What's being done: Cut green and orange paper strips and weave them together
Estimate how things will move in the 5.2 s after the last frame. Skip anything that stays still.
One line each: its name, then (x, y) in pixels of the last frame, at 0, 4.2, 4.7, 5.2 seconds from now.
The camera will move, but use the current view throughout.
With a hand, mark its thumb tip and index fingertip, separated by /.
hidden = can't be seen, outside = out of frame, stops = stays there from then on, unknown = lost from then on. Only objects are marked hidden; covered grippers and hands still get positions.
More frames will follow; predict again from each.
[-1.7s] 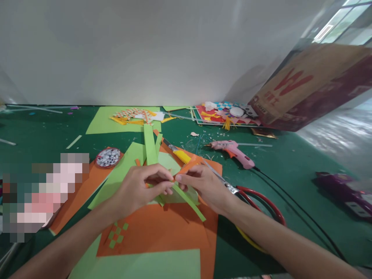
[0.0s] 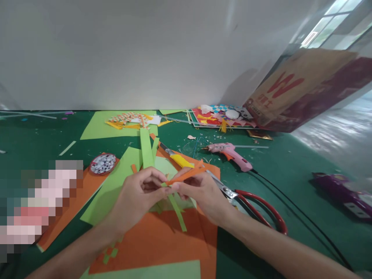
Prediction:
right hand: (171, 183)/(176, 190) (173, 187)/(184, 194) (173, 185)/(184, 194) (171, 188)/(184, 198)

